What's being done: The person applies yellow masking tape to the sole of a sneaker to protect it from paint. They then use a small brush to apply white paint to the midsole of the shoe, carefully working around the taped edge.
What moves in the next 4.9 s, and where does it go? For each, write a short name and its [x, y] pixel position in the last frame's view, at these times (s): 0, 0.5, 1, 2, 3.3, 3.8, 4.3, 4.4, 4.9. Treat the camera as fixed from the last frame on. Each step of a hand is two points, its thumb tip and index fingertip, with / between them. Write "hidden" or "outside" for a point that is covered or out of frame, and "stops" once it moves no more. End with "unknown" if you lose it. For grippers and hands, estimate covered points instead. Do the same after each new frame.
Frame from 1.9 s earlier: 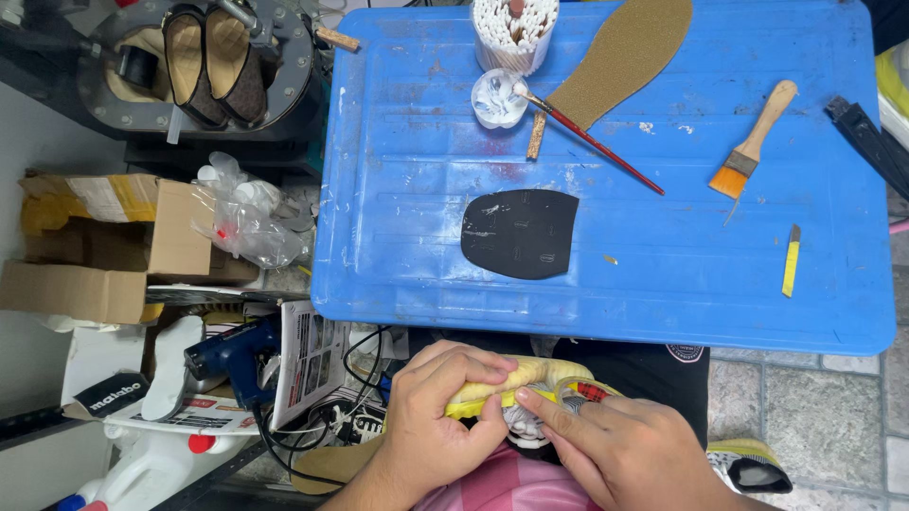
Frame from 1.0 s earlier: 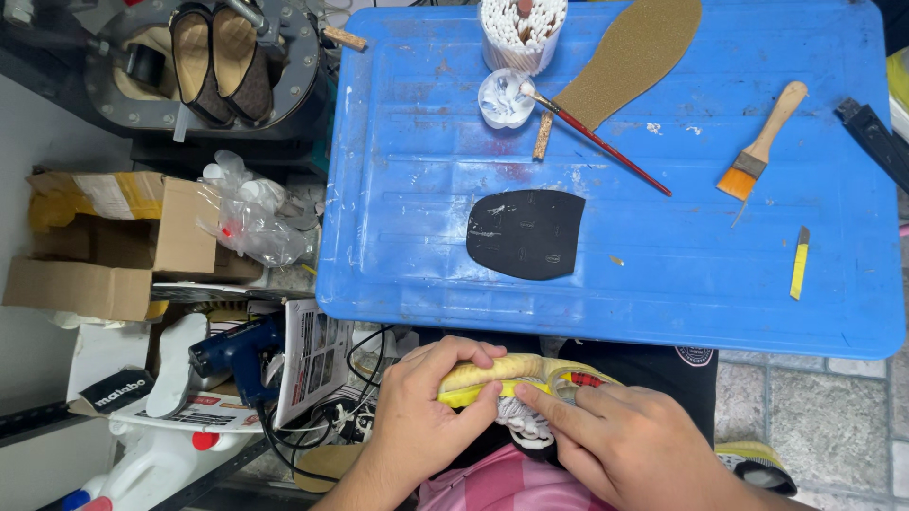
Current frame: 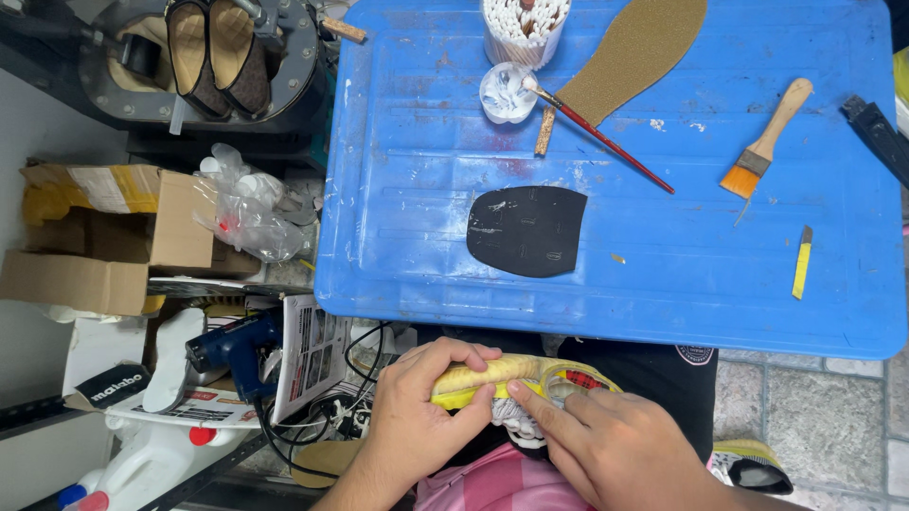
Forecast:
striped sneaker with yellowed sole: [504, 389] [504, 393] [509, 385] [516, 386] [523, 391] [579, 292] [588, 244] stops
yellow masking tape roll: [581, 386] [569, 388] [574, 382] [561, 397] hidden [629, 322] [636, 307] [637, 310] [648, 298]
left hand: [488, 387]/[475, 366] [492, 387]/[488, 355] [493, 378]/[494, 348] [492, 386]/[492, 356] [493, 389]/[488, 352] [499, 308]/[491, 273] [512, 293]/[500, 259] stops
right hand: [550, 442]/[521, 386] [538, 439]/[513, 385] [559, 453]/[535, 395] [554, 440]/[520, 386] [564, 442]/[527, 383] [634, 376]/[601, 315] [591, 373]/[559, 309] [586, 374]/[560, 307] [604, 357]/[567, 294]

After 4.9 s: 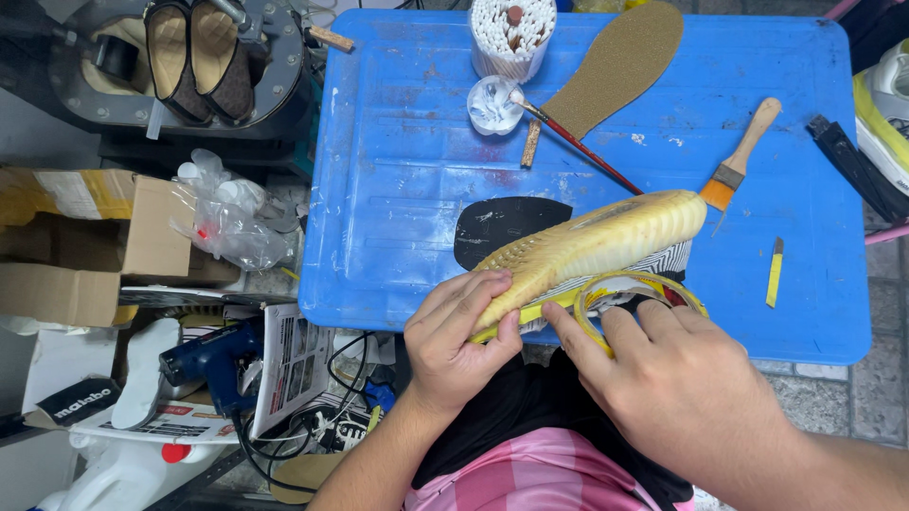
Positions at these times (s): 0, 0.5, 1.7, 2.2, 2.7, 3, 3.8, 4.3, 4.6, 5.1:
yellow masking tape roll: [639, 312] [641, 312] [643, 315] [638, 325] [650, 342] [670, 327] [668, 325] [633, 328] [627, 329] [624, 333]
left hand: [513, 311]/[500, 278] [512, 312]/[500, 279] [518, 318]/[502, 286] [528, 325]/[531, 276] [527, 325]/[527, 285] [529, 330]/[526, 288] [529, 330]/[525, 288] [530, 333]/[526, 290] [528, 332]/[525, 290] [536, 331]/[525, 295]
right hand: [598, 369]/[562, 308] [610, 363]/[554, 301] [607, 365]/[556, 304] [572, 385]/[552, 315] [601, 403]/[572, 337] [635, 383]/[584, 315] [635, 374]/[566, 311] [624, 376]/[562, 313] [610, 378]/[559, 313] [597, 382]/[569, 327]

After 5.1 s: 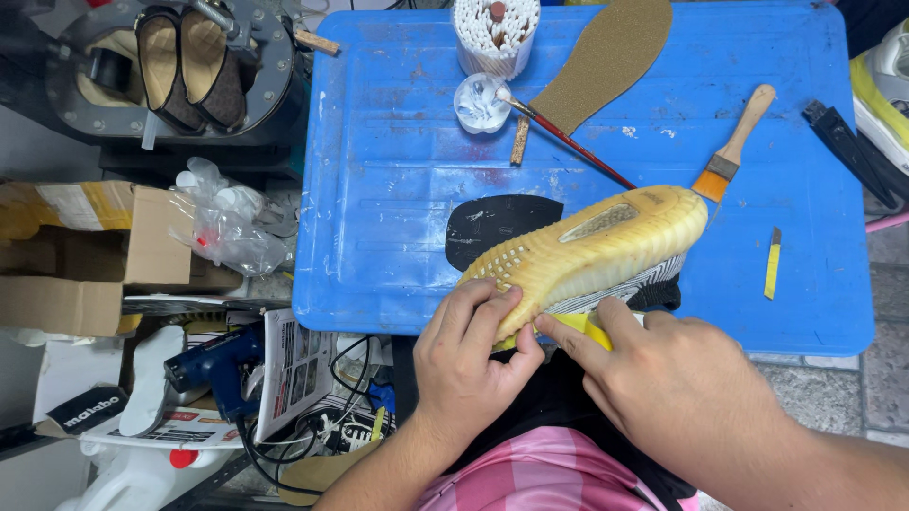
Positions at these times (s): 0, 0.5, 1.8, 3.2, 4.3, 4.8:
yellow masking tape roll: [614, 329] [659, 338] [657, 314] [670, 322] stops
left hand: [524, 330]/[511, 295] [526, 324]/[511, 296] [530, 325]/[512, 294] [543, 320]/[531, 281] [545, 318]/[531, 279] [529, 331]/[532, 273]
right hand: [588, 379]/[558, 325] [609, 413]/[571, 347] [597, 377]/[572, 322] [609, 380]/[573, 316] [608, 364]/[576, 319] [610, 376]/[559, 313]

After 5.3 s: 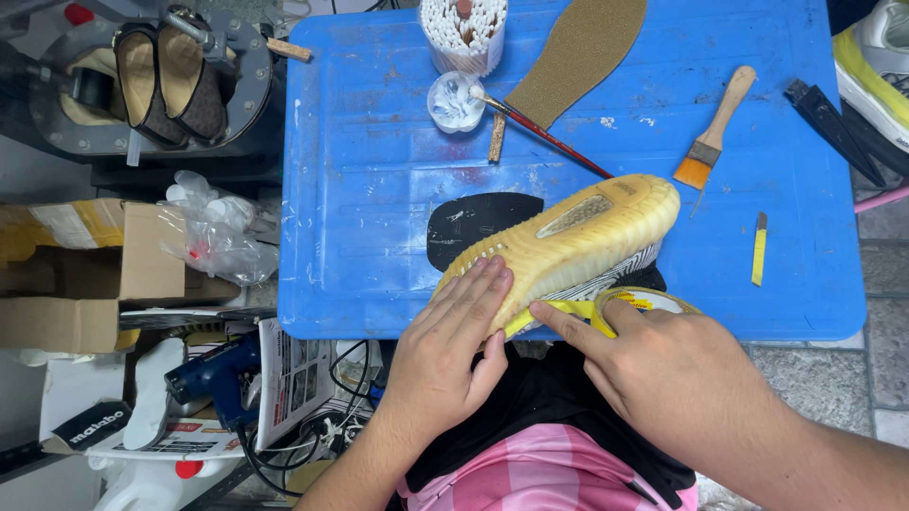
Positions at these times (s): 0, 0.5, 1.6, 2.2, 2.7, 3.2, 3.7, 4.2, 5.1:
yellow masking tape roll: [646, 311] [646, 308] [680, 286] [676, 284] [688, 288] [664, 287] [675, 286] [672, 292] [668, 293]
left hand: [496, 336]/[502, 269] [525, 322]/[500, 273] [538, 306]/[532, 265] stops
right hand: [589, 371]/[537, 304] [588, 371]/[558, 300] [635, 358]/[583, 303] [628, 342]/[575, 294] [649, 342]/[578, 294] [636, 339]/[575, 295] [635, 339]/[570, 295] [625, 344]/[567, 294] [625, 350]/[572, 283]

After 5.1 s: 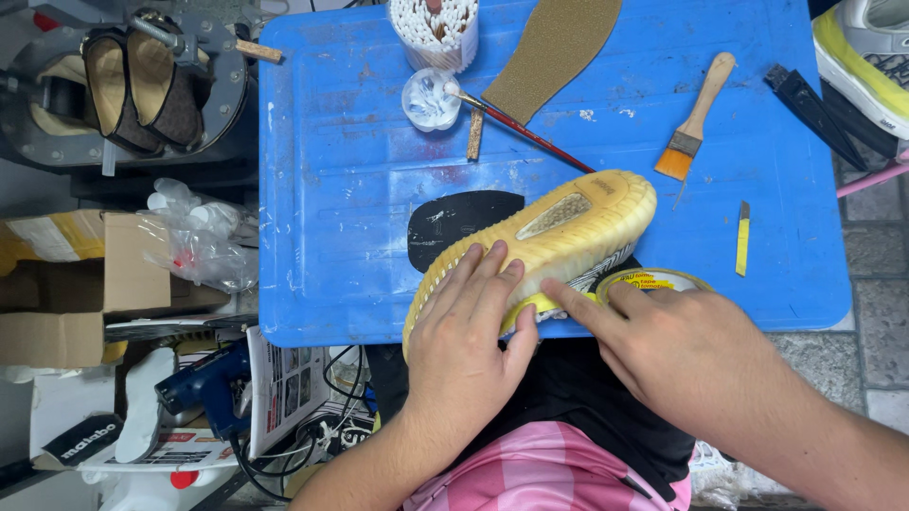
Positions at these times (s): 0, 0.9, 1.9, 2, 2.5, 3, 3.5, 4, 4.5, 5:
yellow masking tape roll: [653, 291] [674, 266] [682, 263] [682, 263] [683, 262] [684, 261] [685, 262] [671, 276] [667, 276] [684, 272]
left hand: [525, 313]/[513, 268] [540, 292]/[515, 266] [538, 292]/[516, 262] [541, 292]/[516, 264] [539, 292]/[515, 264] [541, 290]/[516, 263] [534, 297]/[517, 260] [544, 293]/[516, 265] [562, 274]/[542, 216] [560, 284]/[543, 221]
right hand: [612, 349]/[557, 284] [635, 332]/[590, 284] [651, 318]/[590, 278] [650, 318]/[590, 278] [645, 318]/[590, 276] [650, 320]/[579, 284] [648, 320]/[580, 284] [638, 342]/[570, 280] [622, 336]/[618, 304] [670, 329]/[600, 278]

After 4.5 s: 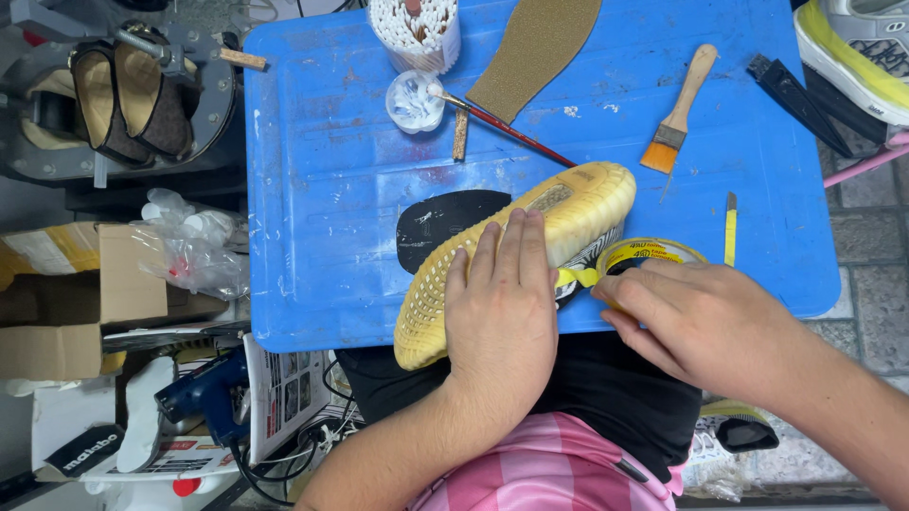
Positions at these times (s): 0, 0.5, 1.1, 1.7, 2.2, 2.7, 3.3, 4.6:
yellow masking tape roll: [652, 267] [669, 262] [672, 240] [681, 237] [684, 234] stops
right hand: [610, 328]/[605, 296] [658, 320]/[588, 272] [657, 291]/[574, 258] [651, 298]/[581, 259] [648, 293]/[584, 261] [654, 299]/[582, 259] [648, 296]/[576, 254] [636, 295]/[574, 256]

